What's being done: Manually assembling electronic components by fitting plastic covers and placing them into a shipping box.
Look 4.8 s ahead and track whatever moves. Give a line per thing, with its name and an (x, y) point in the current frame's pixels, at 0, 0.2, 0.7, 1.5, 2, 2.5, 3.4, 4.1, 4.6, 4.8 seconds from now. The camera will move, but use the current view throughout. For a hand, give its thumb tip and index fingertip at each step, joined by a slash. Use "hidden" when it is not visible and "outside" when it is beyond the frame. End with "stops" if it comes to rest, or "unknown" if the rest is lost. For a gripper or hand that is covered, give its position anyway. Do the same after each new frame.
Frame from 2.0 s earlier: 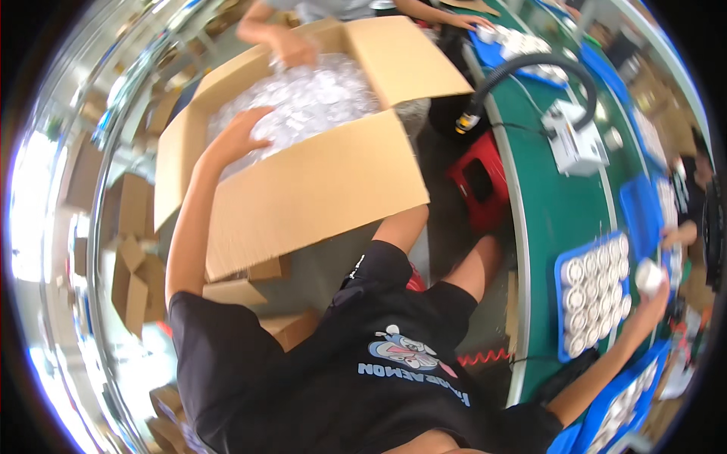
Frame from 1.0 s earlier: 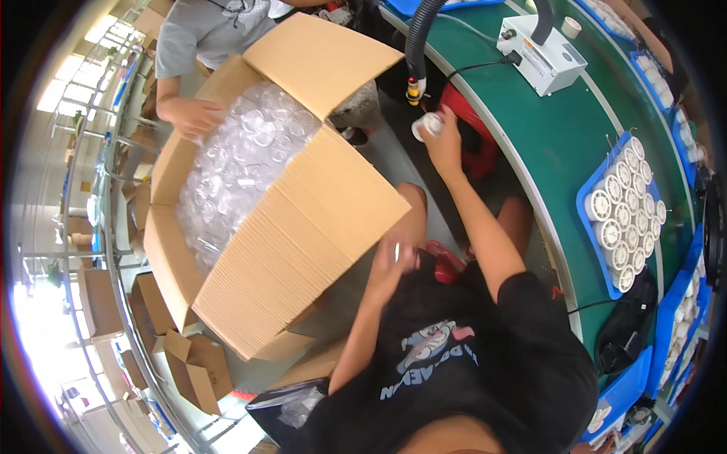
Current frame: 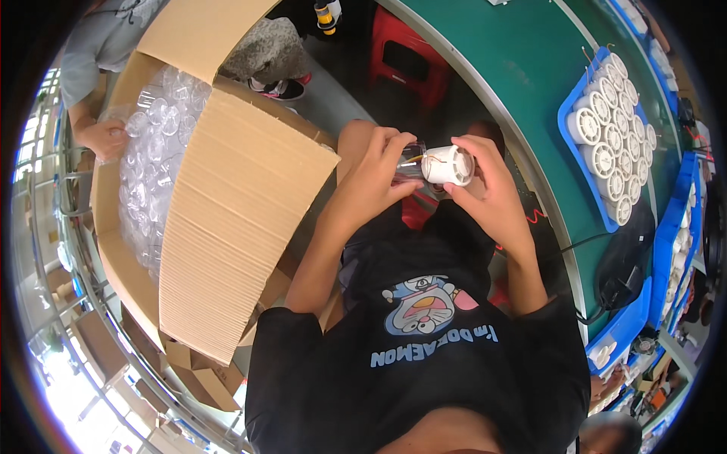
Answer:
white cylindrical component with wires: (448, 166) (446, 189) (446, 229) (440, 232) (439, 240) (456, 207) (636, 222) (679, 115) (648, 86) (648, 86)
clear plastic cover: (409, 162) (416, 193) (441, 230) (437, 232) (435, 240) (452, 209) (634, 223) (678, 114) (648, 86) (648, 86)
left hand: (419, 185)/(416, 138) (434, 218)/(429, 163) unknown
right hand: (457, 186)/(458, 143) (459, 214)/(460, 162) (459, 260)/(464, 201) (456, 257)/(455, 203) (454, 264)/(454, 210) (488, 196)/(466, 173) (583, 222)/(625, 195) (657, 102)/(678, 113) (622, 67)/(633, 69) (616, 82)/(620, 75)

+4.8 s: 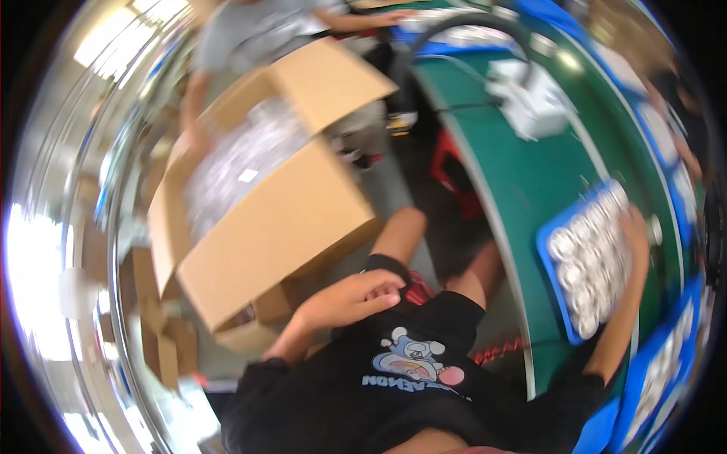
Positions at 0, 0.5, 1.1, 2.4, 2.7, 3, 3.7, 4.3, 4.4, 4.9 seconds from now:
white cylindrical component with wires: hidden (662, 212) (418, 167) (455, 245) (446, 257) (447, 266) (434, 276) (420, 293) (421, 296) (417, 301)
clear plastic cover: hidden hidden (200, 185) (415, 232) (420, 251) (416, 258) (413, 270) (412, 290) (415, 294) (414, 300)
left hand: (395, 300)/(402, 288) (238, 186)/(235, 167) (217, 200)/(201, 172) (416, 249)/(419, 212) (424, 269)/(428, 228) (421, 278)/(422, 239) (417, 277)/(414, 269) (407, 271)/(408, 271) (409, 278)/(407, 273) (418, 295)/(411, 279)
right hand: (623, 212)/(630, 206) (662, 203)/(675, 213) (433, 161)/(423, 157) (450, 255)/(463, 231) (443, 266)/(459, 242) (448, 277)/(464, 249) (436, 288)/(452, 260) (427, 308)/(446, 278) (425, 313)/(445, 284) (422, 318)/(445, 289)

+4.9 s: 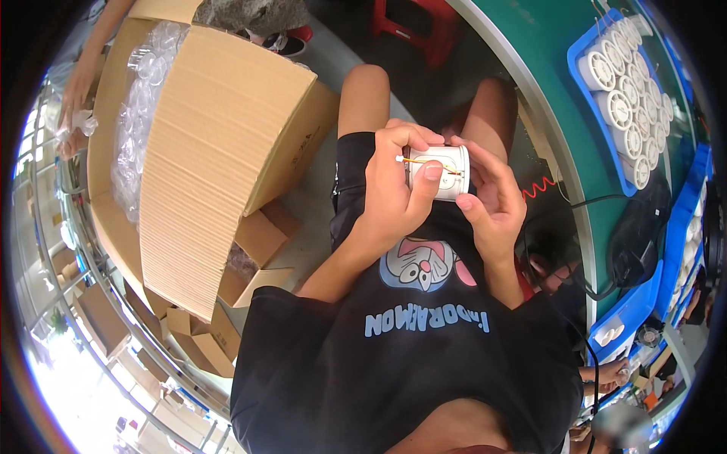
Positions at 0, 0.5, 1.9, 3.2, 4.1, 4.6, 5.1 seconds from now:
white cylindrical component with wires: (441, 173) (445, 169) (450, 138) hidden hidden hidden hidden
clear plastic cover: (435, 173) (442, 169) (447, 141) hidden hidden hidden hidden
white cylindrical component with wires: hidden hidden hidden hidden hidden (374, 14) outside
clear plastic cover: hidden hidden hidden hidden hidden (114, 166) (351, 234)
left hand: (440, 163)/(419, 142) (443, 162)/(435, 145) (418, 137)/(431, 145) (370, 147)/(375, 158) (148, 147)/(132, 146) (130, 159)/(108, 152) (321, 231)/(342, 211)
right hand: (456, 196)/(473, 144) (458, 195)/(467, 143) (426, 178)/(468, 106) unknown

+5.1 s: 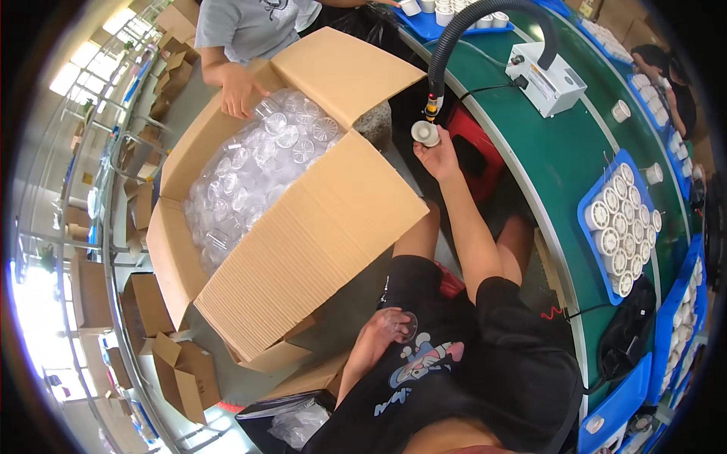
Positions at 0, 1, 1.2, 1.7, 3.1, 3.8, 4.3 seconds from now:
white cylindrical component with wires: (426, 134) (521, 247) (515, 233) (517, 246) (509, 271) (520, 265) (525, 274)
clear plastic cover: (402, 326) (464, 210) (473, 232) (491, 248) (507, 271) (519, 266) (524, 275)
left hand: (381, 318)/(398, 307) (446, 186)/(454, 204) (455, 204)/(462, 220) (468, 230)/(477, 245) (488, 264)/(495, 282) (482, 261)/(502, 284) (485, 266)/(501, 303)
right hand: (441, 126)/(428, 124) (506, 266)/(517, 241) (501, 255)/(508, 229) (502, 273)/(517, 247) (510, 290)/(512, 264) (493, 294)/(526, 262) (494, 297)/(525, 271)

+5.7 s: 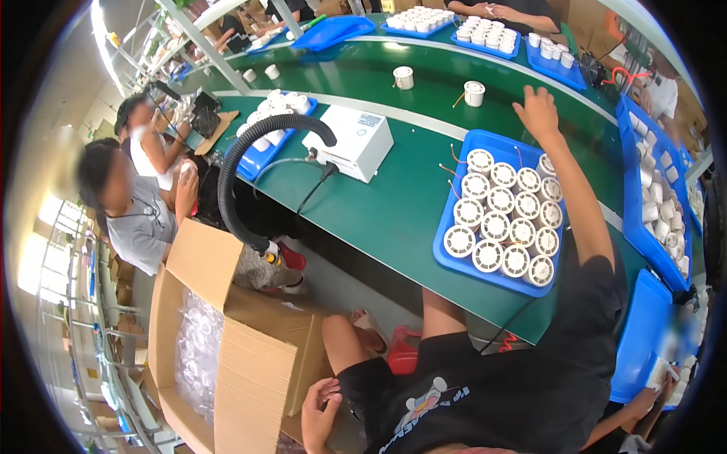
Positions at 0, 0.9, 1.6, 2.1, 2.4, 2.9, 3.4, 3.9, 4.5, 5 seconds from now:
white cylindrical component with wires: hidden (485, 107) (339, 254) (304, 253) (391, 318) (400, 322) (401, 338) (391, 326) (405, 324) (409, 306)
clear plastic cover: hidden hidden (162, 378) (367, 372) (318, 255) (316, 250) (335, 265) stops
left hand: (339, 396)/(331, 382) (188, 357)/(180, 354) (162, 388)/(157, 377) (330, 382)/(344, 368) (293, 274)/(310, 266) (302, 275)/(300, 262) (311, 296)/(313, 290) (325, 324)/(328, 320) (338, 319)/(335, 316) (340, 335)/(343, 329)
right hand: (511, 111)/(523, 99) (482, 107)/(490, 89) (344, 242)/(334, 249) (314, 244)/(309, 243) (392, 319)/(396, 300) (404, 328)/(407, 308) (406, 339)/(408, 325) (396, 328)/(398, 311) (413, 331)/(421, 309) (412, 305)/(413, 280)

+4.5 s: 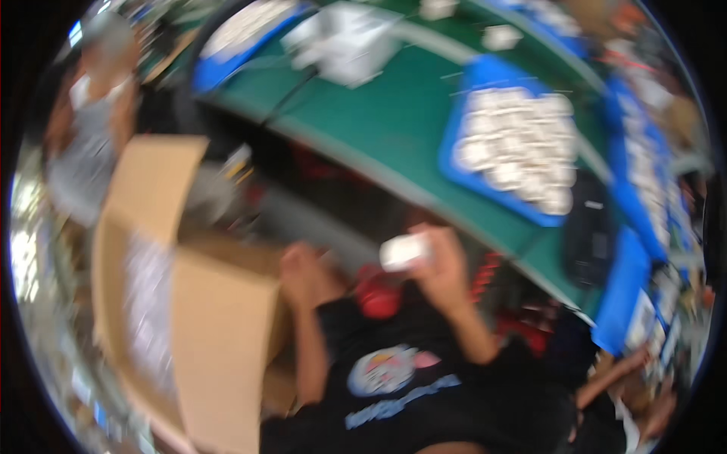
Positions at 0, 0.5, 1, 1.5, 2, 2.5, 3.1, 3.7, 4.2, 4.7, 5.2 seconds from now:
white cylindrical component with wires: (404, 252) (419, 226) (386, 223) (424, 200) (463, 255) (467, 227) (449, 211) (429, 190) (428, 181) (428, 195) (432, 280)
clear plastic cover: (292, 195) (292, 195) (292, 195) (292, 195) (292, 195) (292, 195) (292, 195) (292, 195) (292, 195) (292, 195) (360, 218)
left hand: (305, 255)/(300, 252) (309, 274)/(311, 267) (304, 218)/(304, 219) (327, 218)/(316, 221) (316, 217)/(304, 215) (309, 208)/(305, 217) (323, 225)/(317, 227) (300, 215)/(304, 215) (266, 186)/(255, 194) (254, 203)/(264, 198) (312, 280)/(306, 259)
right hand: (415, 261)/(423, 234) (423, 225)/(423, 193) (378, 239)/(388, 186) (424, 217)/(437, 176) (473, 257)/(470, 225) (482, 220)/(475, 191) (463, 222)/(460, 179) (439, 170)/(425, 164) (436, 165)/(427, 159) (435, 179)/(428, 171) (446, 263)/(428, 255)

